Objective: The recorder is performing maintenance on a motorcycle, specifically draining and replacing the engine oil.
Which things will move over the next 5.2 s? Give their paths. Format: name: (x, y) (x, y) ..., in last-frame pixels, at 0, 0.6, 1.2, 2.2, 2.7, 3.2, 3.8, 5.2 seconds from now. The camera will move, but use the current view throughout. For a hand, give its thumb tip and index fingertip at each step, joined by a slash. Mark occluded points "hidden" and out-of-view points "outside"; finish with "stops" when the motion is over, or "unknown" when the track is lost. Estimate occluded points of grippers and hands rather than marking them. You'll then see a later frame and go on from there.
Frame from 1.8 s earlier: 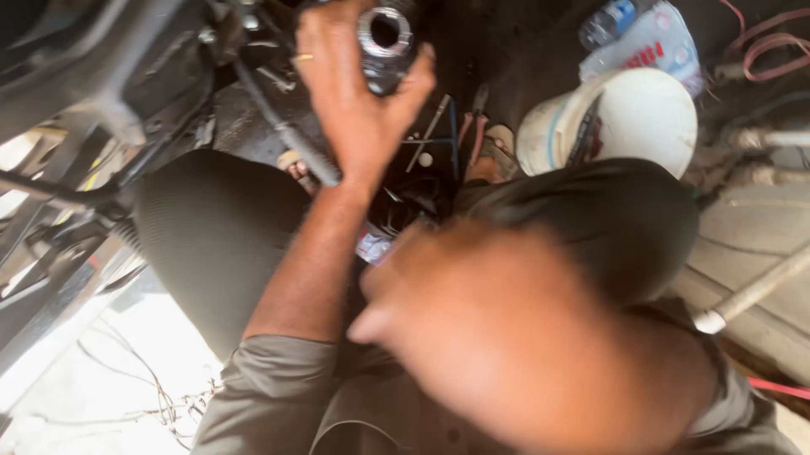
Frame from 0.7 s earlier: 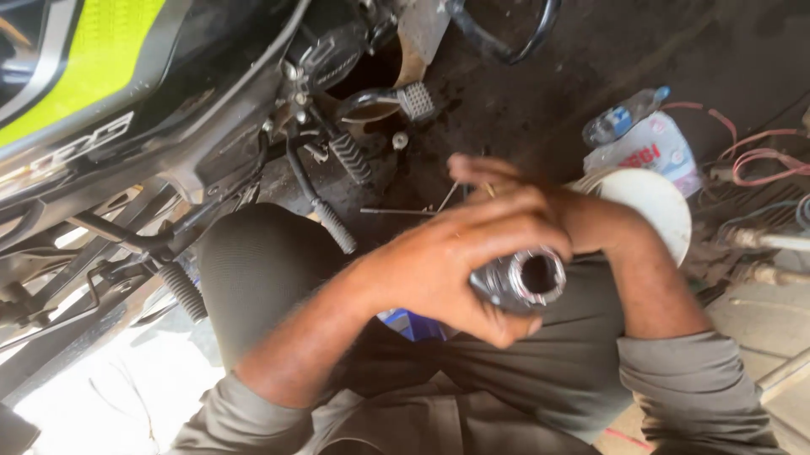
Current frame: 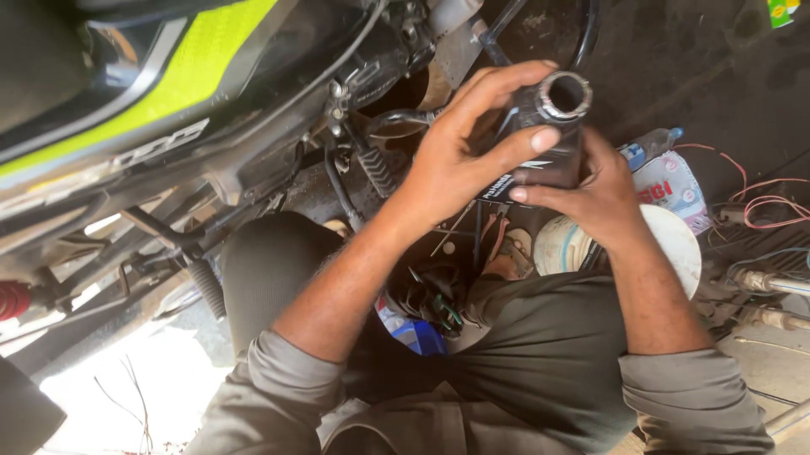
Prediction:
black Honda engine oil bottle: (538, 142) (504, 75) (491, 76) stops
left hand: (547, 142)/(542, 80) (484, 116)/(451, 62) (462, 104)/(439, 49) (443, 118)/(429, 40) (440, 117)/(431, 42) (441, 119)/(433, 58) stops
right hand: (519, 193)/(542, 137) (493, 118)/(541, 64) (485, 116)/(523, 63) (486, 117)/(516, 59) (489, 114)/(519, 52) (490, 111)/(519, 47) (489, 113)/(518, 46) (490, 114)/(512, 48)

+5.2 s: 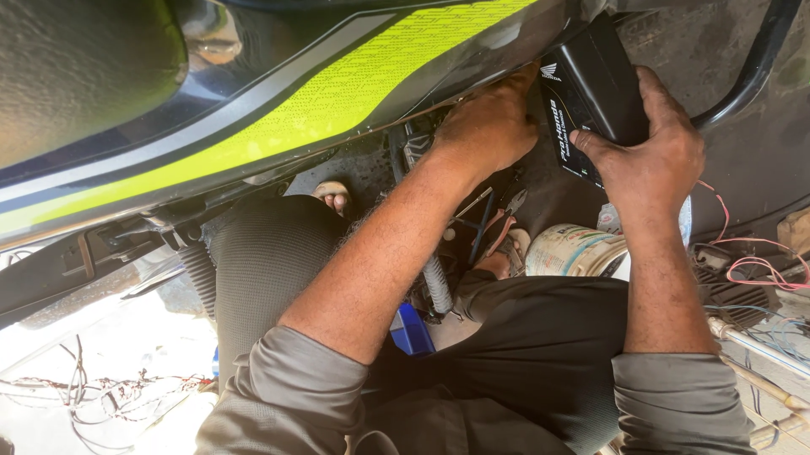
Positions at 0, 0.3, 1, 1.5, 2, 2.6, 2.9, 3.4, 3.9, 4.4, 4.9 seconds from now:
left hand: (525, 133)/(527, 56) (527, 130)/(530, 59) (531, 130)/(528, 58) (532, 130)/(528, 56) (531, 129)/(523, 70) (530, 128)/(528, 58) (531, 128)/(526, 66) (528, 130)/(532, 39) stops

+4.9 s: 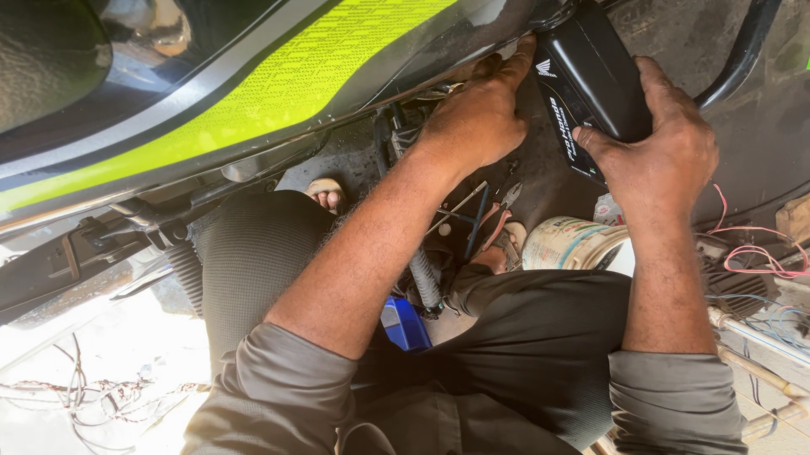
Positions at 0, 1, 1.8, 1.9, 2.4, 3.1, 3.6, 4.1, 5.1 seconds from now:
right hand: (581, 137)/(642, 69) (584, 137)/(644, 67) (586, 138)/(647, 67) (586, 137)/(647, 66) (585, 138)/(648, 65) (587, 138)/(652, 56) stops

